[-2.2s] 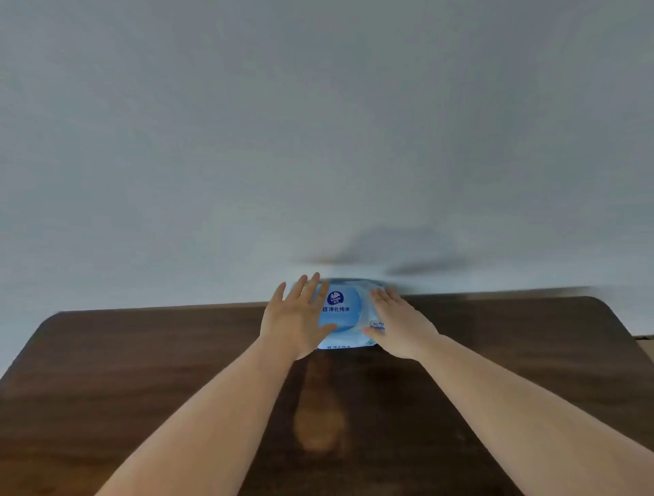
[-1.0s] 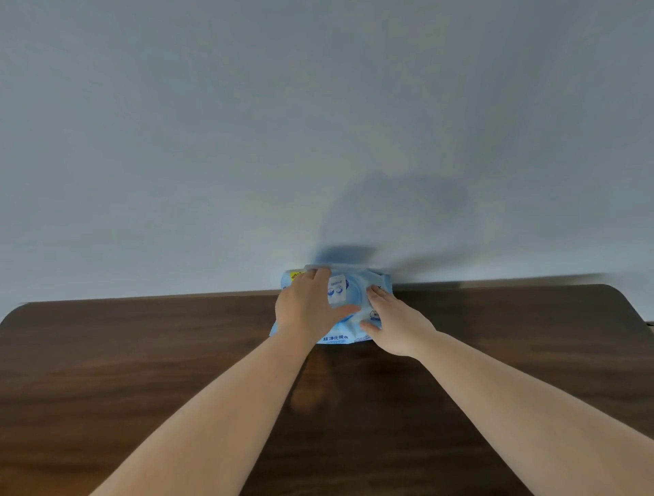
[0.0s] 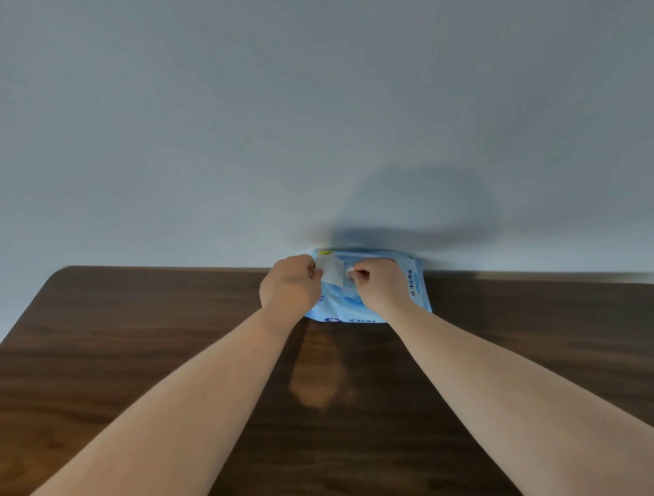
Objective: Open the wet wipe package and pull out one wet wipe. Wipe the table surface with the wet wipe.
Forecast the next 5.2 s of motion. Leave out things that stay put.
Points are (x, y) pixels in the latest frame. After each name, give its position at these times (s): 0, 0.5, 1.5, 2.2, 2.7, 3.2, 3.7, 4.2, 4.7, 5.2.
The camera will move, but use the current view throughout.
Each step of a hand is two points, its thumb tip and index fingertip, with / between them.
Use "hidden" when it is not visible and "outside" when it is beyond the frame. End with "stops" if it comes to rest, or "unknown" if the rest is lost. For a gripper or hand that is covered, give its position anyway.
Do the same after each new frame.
white wet wipe: (349, 273) (396, 259) (321, 319) (298, 317) (250, 376) (178, 365) (50, 358) (132, 357) (397, 361) outside
left hand: (313, 263)/(309, 277) (324, 261)/(319, 253) (326, 301)/(292, 316) (246, 325)/(234, 288) (158, 419)/(147, 373) (60, 471)/(28, 431) (57, 474)/(21, 434) (65, 472)/(29, 432) (327, 416)/(305, 359) (542, 454)/(495, 372)
right hand: (358, 269)/(358, 284) (410, 244)/(413, 251) (328, 313)/(339, 284) (320, 318)/(317, 288) (229, 402)/(245, 360) (164, 378)/(180, 381) (11, 394)/(39, 351) (100, 391)/(123, 349) (368, 380)/(384, 344) (636, 395)/outside

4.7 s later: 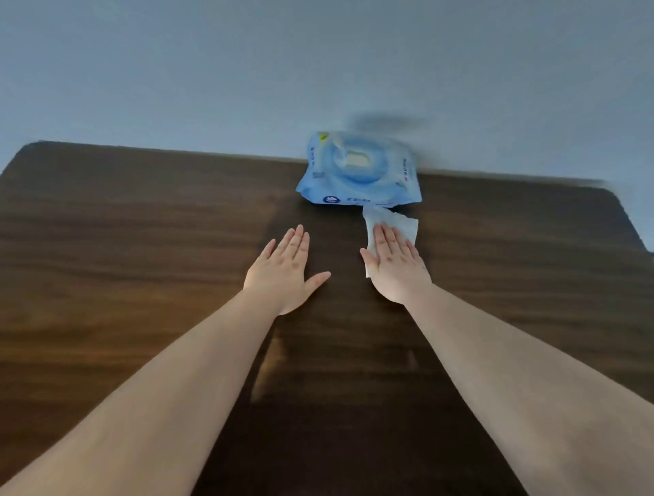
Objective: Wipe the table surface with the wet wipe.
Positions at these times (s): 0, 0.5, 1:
white wet wipe: (389, 234) (607, 262) (593, 276)
left hand: (330, 268)/(307, 228) (503, 301)/(471, 247) (494, 298)/(460, 250)
right hand: (364, 248)/(377, 223) (578, 264)/(593, 251) (561, 282)/(576, 266)

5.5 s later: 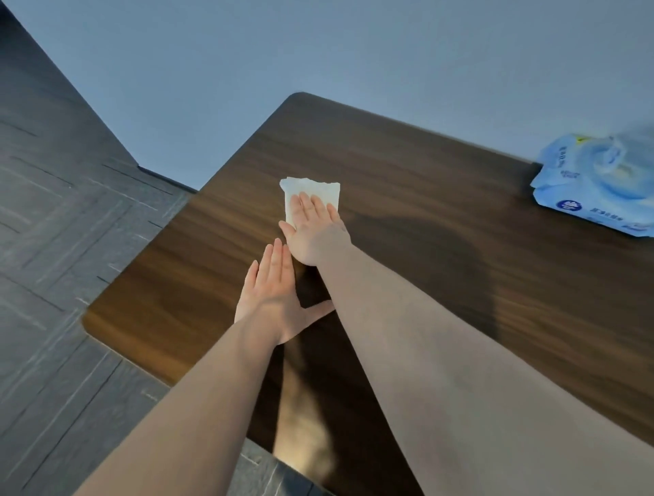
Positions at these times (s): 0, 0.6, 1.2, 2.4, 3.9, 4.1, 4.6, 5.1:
white wet wipe: (310, 205) (375, 241) outside outside (342, 256) (455, 300) outside outside
left hand: (336, 296)/(285, 240) (346, 300)/(310, 251) outside/(646, 339) (628, 406)/(572, 318) (324, 329)/(275, 269) (364, 355)/(323, 287) outside/(624, 363) outside
right hand: (284, 220)/(294, 194) (349, 260)/(359, 229) outside outside (317, 277)/(328, 244) (426, 318)/(438, 283) outside outside

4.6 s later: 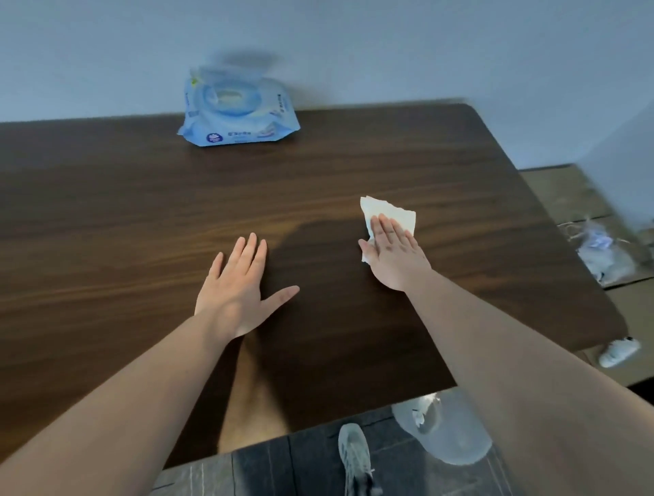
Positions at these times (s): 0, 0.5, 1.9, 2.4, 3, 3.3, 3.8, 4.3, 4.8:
white wet wipe: (386, 224) (518, 229) outside outside (235, 251) (380, 235) (518, 247) (451, 275) (146, 329)
left hand: (297, 283)/(264, 233) (395, 277)/(360, 229) outside outside (190, 330)/(143, 282) (319, 300)/(283, 249) (382, 286)/(343, 239) (305, 297)/(266, 253) outside
right hand: (363, 240)/(374, 216) (491, 237)/(505, 222) outside outside (207, 280)/(223, 243) (353, 254)/(368, 227) (489, 256)/(506, 238) (420, 290)/(437, 266) (108, 371)/(128, 321)

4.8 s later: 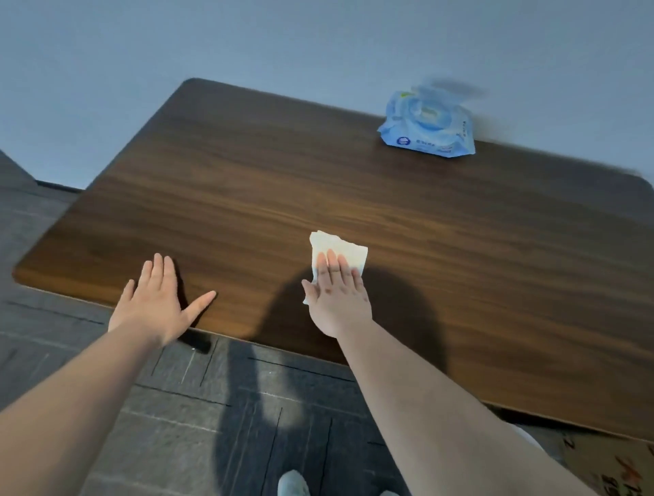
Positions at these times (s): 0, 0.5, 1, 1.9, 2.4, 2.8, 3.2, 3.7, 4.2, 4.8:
white wet wipe: (336, 261) (172, 237) (240, 238) (611, 315) outside (476, 298) (282, 262) (199, 259) (355, 285) (615, 355)
left hand: (213, 290)/(165, 254) (179, 303)/(129, 266) (192, 302)/(146, 262) (475, 320)/(439, 261) (472, 318)/(437, 262) (382, 322)/(345, 260) (225, 322)/(173, 266) (213, 332)/(164, 270) (315, 319)/(282, 251) (570, 368)/(552, 299)
right hand: (308, 278)/(322, 251) (142, 263)/(155, 233) (214, 263)/(226, 232) (576, 315)/(596, 300) (620, 344)/(644, 336) (446, 308)/(462, 284) (251, 285)/(265, 253) (174, 287)/(184, 254) (333, 310)/(342, 274) (583, 362)/(598, 338)

